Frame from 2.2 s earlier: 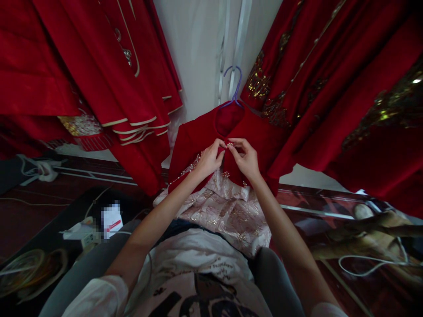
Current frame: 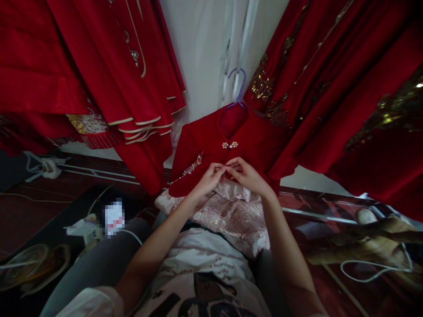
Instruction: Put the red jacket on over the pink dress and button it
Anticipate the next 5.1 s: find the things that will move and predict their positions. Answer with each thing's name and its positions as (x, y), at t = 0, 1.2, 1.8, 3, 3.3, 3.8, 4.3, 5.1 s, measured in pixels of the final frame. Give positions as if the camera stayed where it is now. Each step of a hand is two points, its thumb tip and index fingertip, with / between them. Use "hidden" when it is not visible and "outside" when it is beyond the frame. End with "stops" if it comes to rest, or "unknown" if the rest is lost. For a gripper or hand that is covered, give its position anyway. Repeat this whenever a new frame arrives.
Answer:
left hand: (226, 168)/(225, 167) (259, 173)/(249, 200) (210, 160)/(211, 159) (199, 154)/(198, 155) (207, 157)/(204, 156) (207, 159)/(205, 155) (206, 159)/(206, 156) (196, 170)/(194, 167)
right hand: (227, 168)/(227, 166) (275, 156)/(269, 156) (222, 170)/(228, 163) (224, 166)/(225, 161) (220, 163)/(218, 159) (212, 157)/(208, 154) (211, 155)/(210, 153) (220, 186)/(222, 179)

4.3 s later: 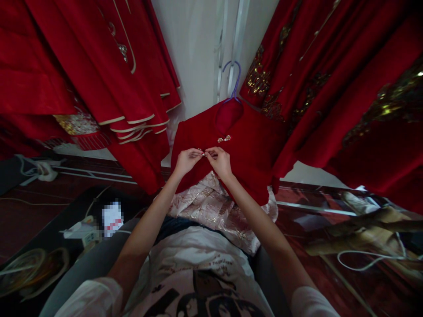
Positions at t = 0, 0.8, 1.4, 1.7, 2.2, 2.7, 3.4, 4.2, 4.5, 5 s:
left hand: (203, 157)/(202, 154) (193, 169)/(190, 166) (209, 182)/(207, 181) (209, 183)/(207, 181) (206, 181)/(208, 179) (207, 181)/(207, 180) (209, 180)/(208, 178) (210, 181)/(208, 178) (210, 181)/(208, 178) (207, 183)/(209, 179)
right hand: (208, 153)/(206, 151) (218, 184)/(219, 177) (217, 182)/(218, 177) (213, 181)/(215, 177) (215, 181)/(217, 176) (214, 181)/(216, 177) (211, 177)/(213, 174) (212, 180)/(213, 176) stops

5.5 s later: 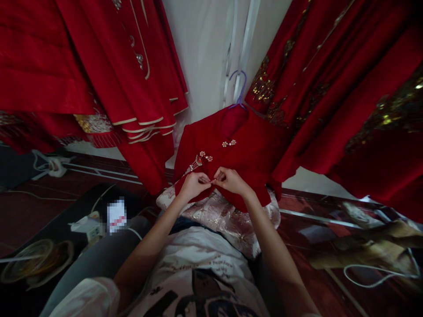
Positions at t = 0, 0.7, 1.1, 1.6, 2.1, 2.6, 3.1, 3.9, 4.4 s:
red jacket with flower clasps: (226, 156) (227, 156) (227, 156) (230, 156) (231, 157) (230, 157) (231, 167) stops
left hand: (210, 184)/(211, 182) (205, 158)/(208, 153) (209, 158)/(208, 157) (227, 150)/(229, 143) (232, 145)/(231, 143) (231, 139)/(233, 135) (199, 140)/(198, 119) (217, 176)/(219, 174) (220, 169)/(220, 169)
right hand: (213, 182)/(215, 179) (225, 182)/(224, 177) (243, 173)/(240, 169) (242, 172)/(239, 168) (242, 172)/(239, 168) (242, 146)/(238, 139) (228, 142)/(249, 136) (247, 151)/(243, 149) (244, 149)/(241, 146)

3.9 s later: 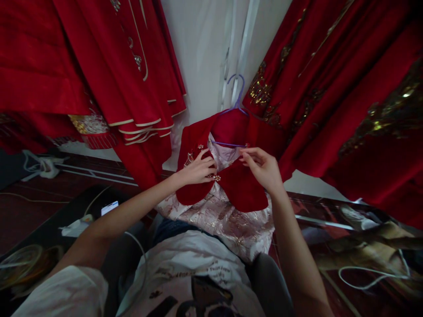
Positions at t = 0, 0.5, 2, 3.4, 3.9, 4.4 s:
red jacket with flower clasps: (230, 171) (232, 171) hidden (177, 177) stops
pink brocade dress: (219, 216) (219, 216) (229, 193) (226, 198) (229, 200) (230, 202)
right hand: (245, 154)/(241, 152) (242, 151)/(239, 149) (281, 130)/(279, 134) (273, 157)/(273, 160) (286, 159)/(283, 160) (302, 157)/(302, 153)

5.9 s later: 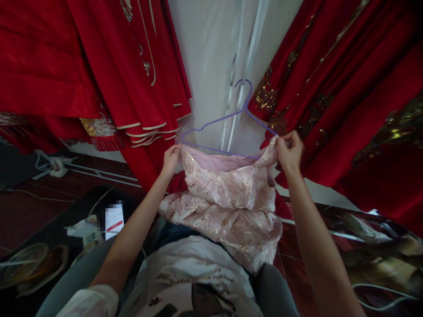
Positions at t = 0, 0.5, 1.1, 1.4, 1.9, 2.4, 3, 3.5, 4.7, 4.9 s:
red jacket with flower clasps: (177, 182) (177, 182) (177, 182) (184, 179) (182, 180) (181, 158) (200, 148) (215, 144) (223, 137) (224, 136)
pink brocade dress: (230, 203) (229, 201) (230, 202) (230, 201) (229, 201) (229, 201) (230, 200) (236, 204) (227, 221) (227, 221)
left hand: (180, 146)/(183, 149) (181, 141)/(184, 144) (190, 130)/(193, 137) (203, 160)/(199, 159) (194, 168)/(195, 167) (185, 134)/(187, 136) (214, 109)/(213, 118) (220, 158)/(223, 159) (211, 158)/(209, 160) (205, 158)/(205, 157)
right hand: (281, 140)/(283, 142) (283, 138)/(285, 140) (283, 138)/(285, 142) (283, 138)/(284, 142) (282, 137)/(284, 142) (279, 136)/(284, 140) (281, 134)/(289, 140) (268, 133)/(276, 143) (289, 150)/(293, 140) (304, 152)/(311, 140)

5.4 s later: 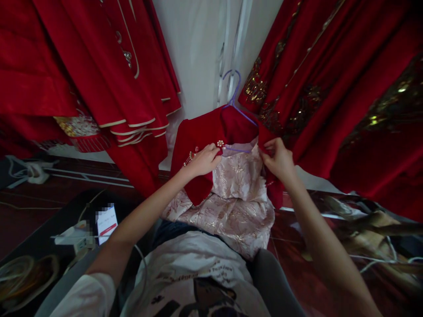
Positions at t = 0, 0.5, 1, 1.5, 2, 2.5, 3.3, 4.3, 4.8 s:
red jacket with flower clasps: (215, 137) (226, 159) (226, 157) (226, 157) (227, 158) (228, 159) (226, 155) (223, 155) (220, 154)
left hand: (219, 156)/(219, 159) (225, 155)/(224, 158) (220, 155)/(221, 150) (222, 156)/(227, 150) (229, 152)/(226, 151) (228, 152)/(227, 150) (223, 161)/(228, 159) (202, 159)/(199, 157) (202, 160)/(200, 155)
right hand: (258, 152)/(263, 148) (230, 155)/(237, 148) (232, 150)/(235, 145) (233, 148)/(232, 143) (232, 149)/(230, 142) (231, 149)/(231, 142) (230, 171)/(234, 150) (220, 167)/(224, 160) (208, 160)/(210, 150)

